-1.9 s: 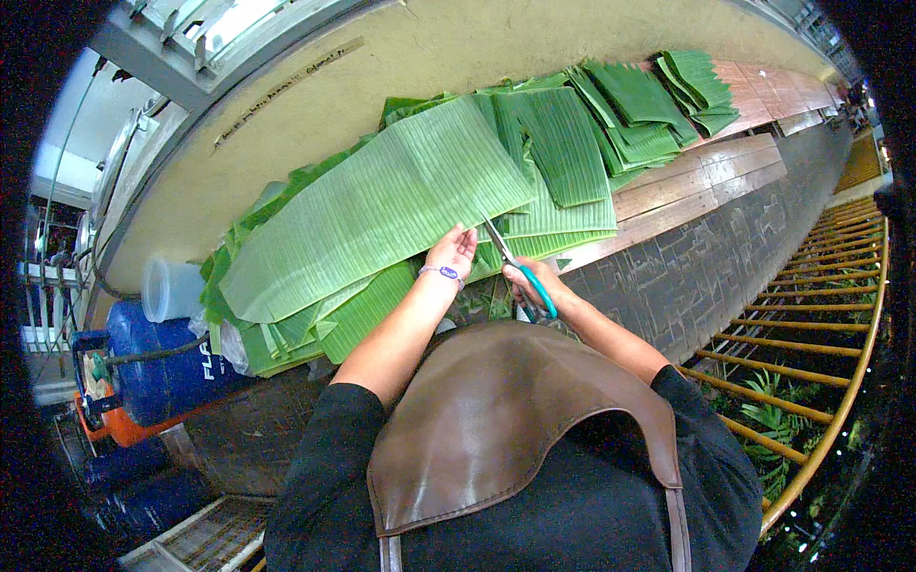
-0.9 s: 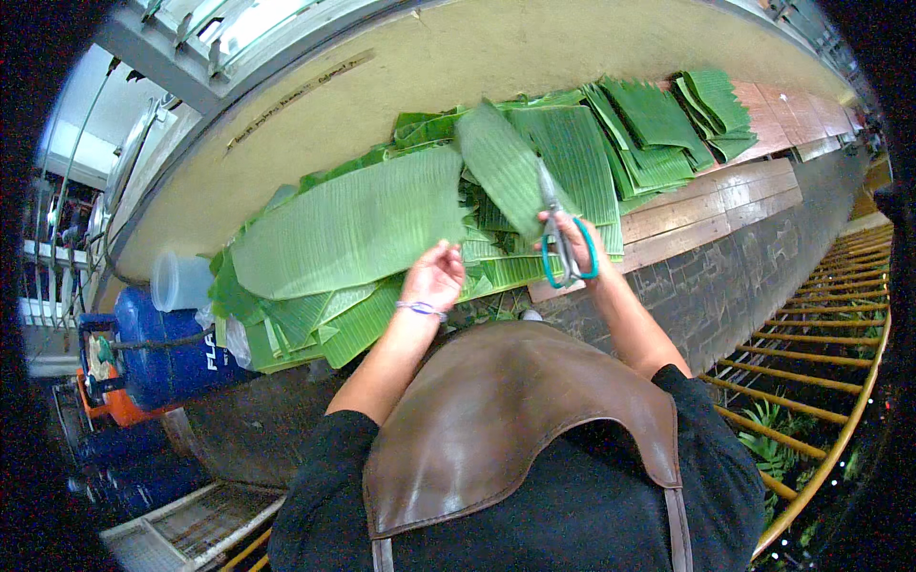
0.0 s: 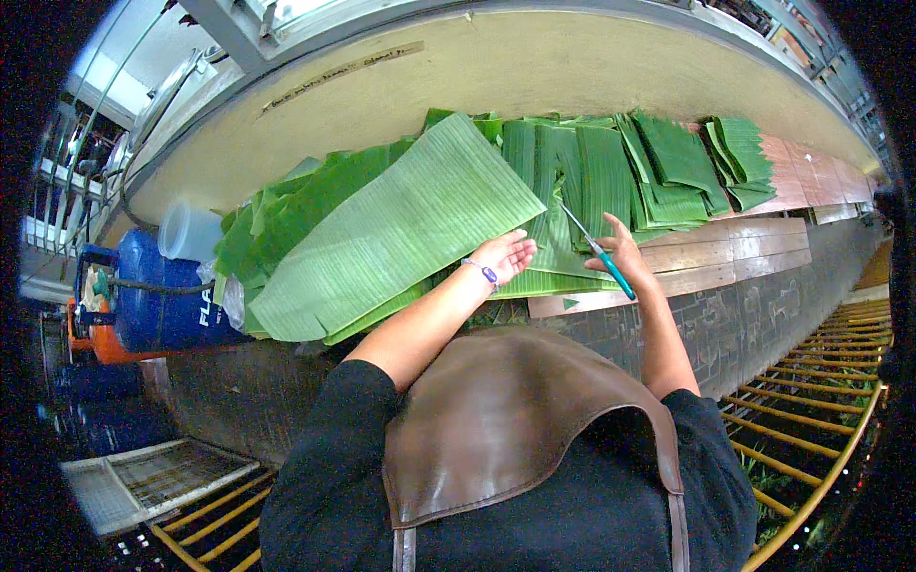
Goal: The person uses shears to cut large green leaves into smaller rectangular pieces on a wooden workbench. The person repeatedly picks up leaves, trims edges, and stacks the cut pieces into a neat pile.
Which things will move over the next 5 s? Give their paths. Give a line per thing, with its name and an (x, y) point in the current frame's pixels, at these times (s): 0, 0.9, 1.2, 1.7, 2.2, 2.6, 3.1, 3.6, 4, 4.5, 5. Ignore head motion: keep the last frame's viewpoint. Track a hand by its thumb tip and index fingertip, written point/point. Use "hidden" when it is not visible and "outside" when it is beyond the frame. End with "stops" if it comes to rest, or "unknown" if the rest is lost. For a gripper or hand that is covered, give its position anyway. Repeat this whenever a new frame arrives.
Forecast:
teal-handled shears: (600, 253) (478, 300) (428, 319) (391, 345) (385, 334) (382, 329) (373, 303) (362, 269) (356, 235) (487, 253) (494, 268)
large banana leaf sheet: (415, 214) (398, 222) (397, 218) (395, 224) (394, 224) (394, 225) (396, 224) (402, 223) (433, 205) (427, 211) (319, 225)
tapered banana leaf tip piece: hidden hidden hidden hidden hidden hidden hidden hidden (254, 277) (218, 249) (218, 249)
left hand: (520, 233)/(524, 234) (358, 315)/(362, 314) (340, 295)/(347, 303) (330, 293)/(332, 300) (343, 292)/(341, 296) (344, 292)/(342, 296) (344, 290)/(342, 293) (342, 292)/(338, 294) (326, 305)/(319, 301) (374, 248)/(380, 253) (269, 279)/(273, 275)
right hand: (590, 266)/(598, 239) (466, 301)/(462, 300) (411, 310)/(415, 326) (370, 336)/(383, 354) (366, 310)/(374, 334) (359, 307)/(371, 329) (348, 280)/(363, 307) (334, 245)/(353, 269) (333, 209)/(345, 234) (473, 237)/(475, 251) (478, 260)/(484, 267)

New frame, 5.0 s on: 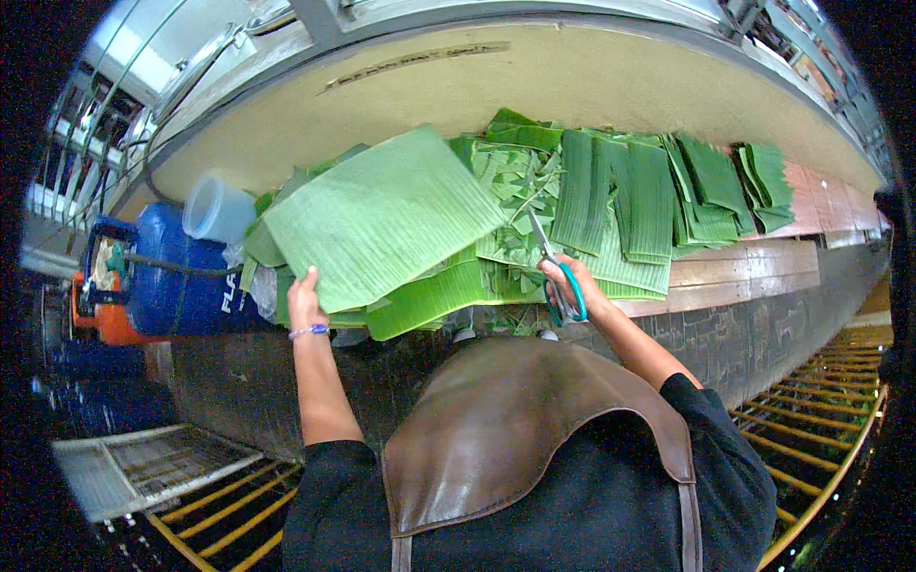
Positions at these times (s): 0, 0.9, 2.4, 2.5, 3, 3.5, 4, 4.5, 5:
teal-handled shears: (554, 272) (515, 286) (535, 294) (535, 294) (534, 293) (527, 285) (517, 283) (506, 279) (500, 272)
large banana leaf sheet: (384, 214) (388, 248) (400, 247) (401, 246) (399, 247) (402, 245) (394, 248) (395, 250) hidden
left hand: (313, 267)/(315, 263) (451, 288)/(456, 286) (478, 278)/(482, 279) (478, 278)/(482, 280) (479, 277)/(483, 280) (479, 278)/(480, 281) (471, 277)/(473, 279) (470, 283)/(473, 285) unknown
right hand: (541, 263)/(541, 270) (501, 284)/(515, 298) (513, 288)/(526, 300) (513, 291)/(527, 301) (511, 288)/(527, 299) (502, 275)/(515, 293) (488, 267)/(503, 289) (483, 252)/(490, 281) (477, 247)/(480, 273)

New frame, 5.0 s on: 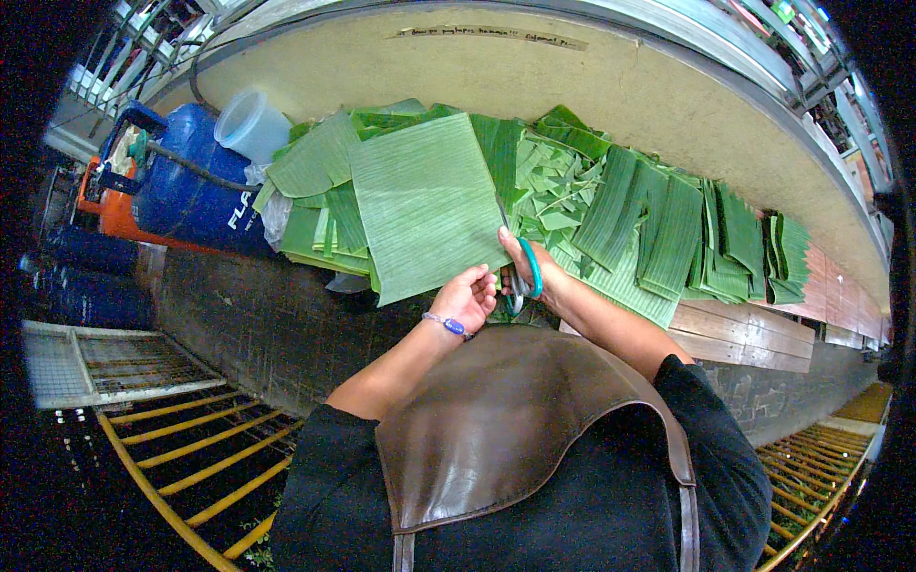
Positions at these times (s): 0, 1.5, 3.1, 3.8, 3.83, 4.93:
teal-handled shears: (517, 259) (521, 232) (545, 208) (551, 208) stops
large banana leaf sheet: hidden (444, 221) (460, 222) (457, 228) (456, 228) (427, 203)
right hand: (502, 227)/(496, 255) (511, 204)/(491, 223) (539, 181)/(526, 195) (538, 184)/(538, 192) (537, 187)/(542, 193) (513, 169)/(517, 162)

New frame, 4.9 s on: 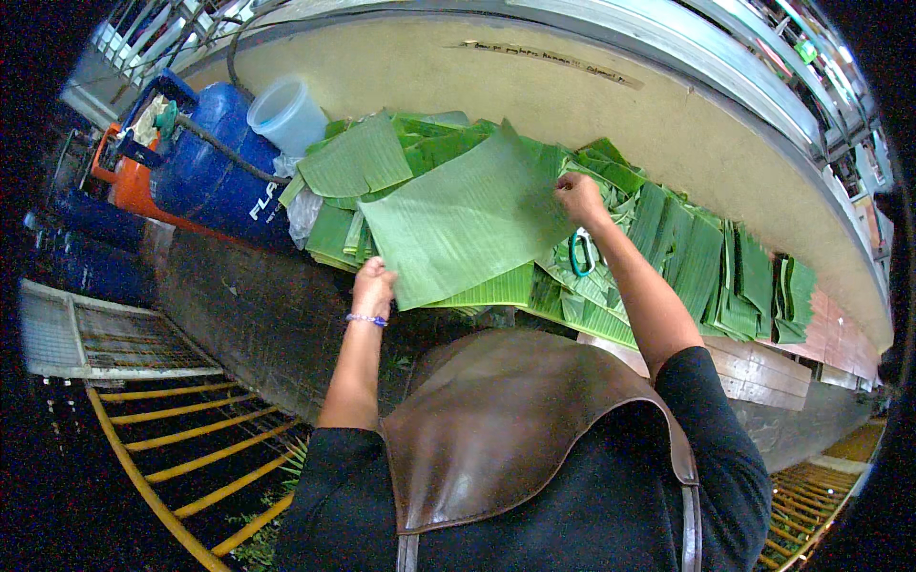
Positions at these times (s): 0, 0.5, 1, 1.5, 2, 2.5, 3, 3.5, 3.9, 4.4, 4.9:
teal-handled shears: (581, 246) (581, 246) (581, 246) (581, 246) (581, 246) (581, 246) (581, 246) (581, 246) (590, 227) (598, 235) (613, 259)
large banana leaf sheet: (465, 219) (475, 221) (472, 224) (472, 231) (486, 231) (506, 235) (518, 245) (518, 243) (503, 245) (485, 252) (490, 261)
left hand: (397, 274)/(396, 257) (449, 272)/(455, 258) (448, 268)/(454, 260) (453, 261)/(448, 261) (457, 248)/(457, 250) (501, 247)/(499, 249) (506, 250)/(497, 221) (509, 241)/(507, 210) (498, 245)/(500, 222) (474, 254)/(478, 226) (474, 269)/(483, 237)
right hand: (553, 195)/(556, 188) (476, 262)/(474, 256) (464, 279)/(462, 271) (502, 239)/(510, 217) (522, 242)/(531, 228) (506, 235)/(521, 243) (524, 252)/(525, 250) (527, 252)/(519, 246) (570, 243)/(582, 227) (582, 233)/(579, 232) (619, 290)/(591, 251)

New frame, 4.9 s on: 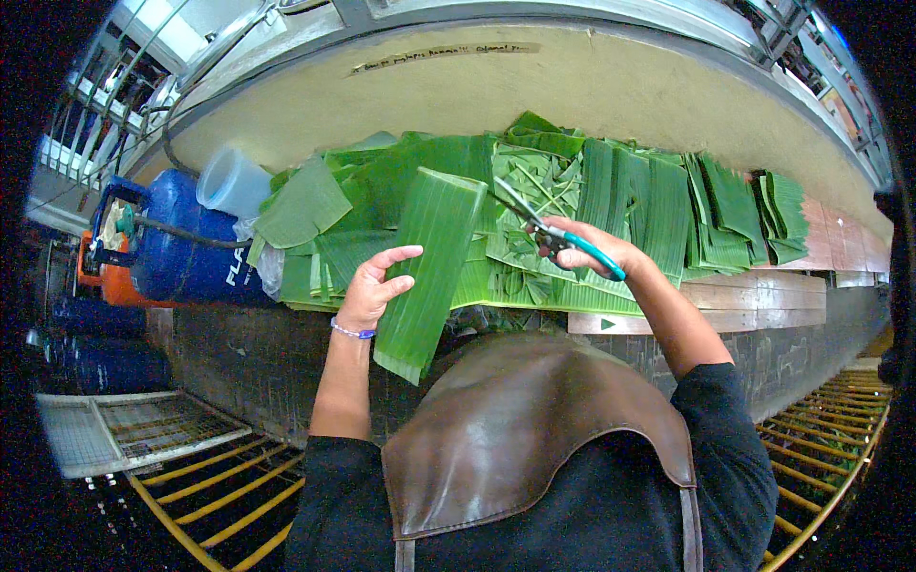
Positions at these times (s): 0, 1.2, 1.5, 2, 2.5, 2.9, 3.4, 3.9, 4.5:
teal-handled shears: (552, 235) (570, 254) (564, 253) (558, 251) (559, 248) (557, 226) (540, 201) (529, 200) (558, 266)
large banana leaf sheet: (429, 272) (451, 282) (466, 290) (462, 285) (469, 285) (485, 207) (485, 207) (473, 203) (421, 157)
left hand: (415, 284)/(417, 250) (436, 299)/(446, 267) (449, 307)/(461, 275) (447, 303)/(461, 269) (452, 300)/(471, 265) (455, 237)/(452, 203) (447, 207)/(451, 179) (466, 223)/(461, 181) (417, 170)/(403, 133)
right hand: (563, 265)/(534, 231) (573, 291)/(551, 255) (568, 290)/(545, 250) (559, 290)/(542, 252) (553, 278)/(540, 243) (576, 192)/(527, 216) (512, 228)/(500, 192) (503, 230)/(498, 190) (563, 302)/(540, 260)

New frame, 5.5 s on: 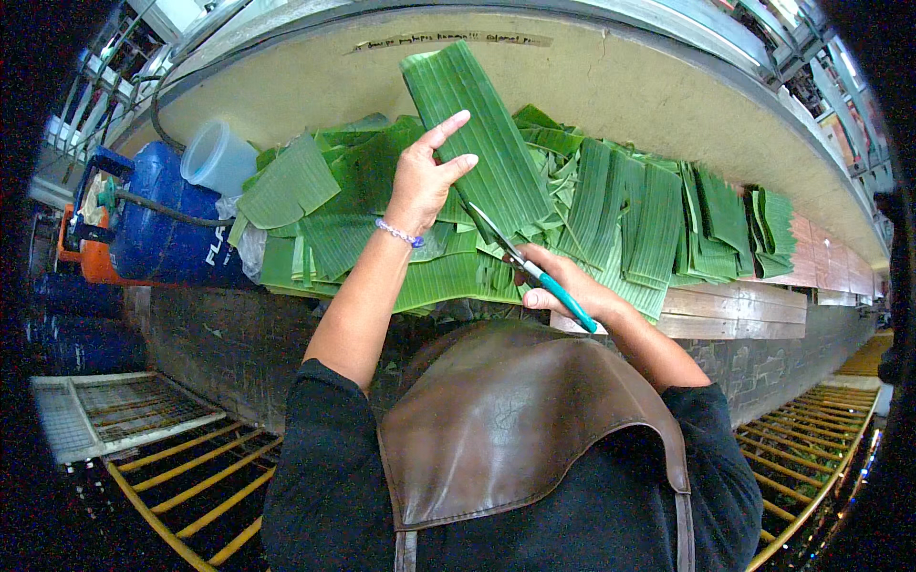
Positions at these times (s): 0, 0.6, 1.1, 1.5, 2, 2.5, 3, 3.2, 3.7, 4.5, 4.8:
teal-handled shears: (530, 267) (527, 270) (525, 280) (532, 266) (526, 263) (527, 268) (550, 290) (555, 283) (550, 285) (535, 284) (538, 269)
large banana leaf sheet: (477, 140) (478, 137) (461, 128) (452, 124) (447, 128) (449, 129) (453, 145) (470, 156) (478, 162) (455, 143) (454, 143)
left hand: (481, 164)/(468, 119) (481, 166)/(470, 116) (467, 151)/(451, 104) (463, 148)/(435, 104) (462, 154)/(432, 110) (463, 158)/(434, 112) (447, 160)/(428, 118) (465, 174)/(452, 130) (477, 187)/(466, 137) (456, 164)/(435, 118) (460, 167)/(435, 122)
right hand: (526, 307)/(513, 258) (515, 308)/(513, 269) (514, 319)/(515, 267) (521, 297)/(511, 254) (513, 289)/(506, 249) (511, 292)/(510, 266) (556, 331)/(529, 276) (552, 322)/(532, 270) (542, 321)/(530, 276) (527, 320)/(523, 269) (525, 293)/(518, 252)

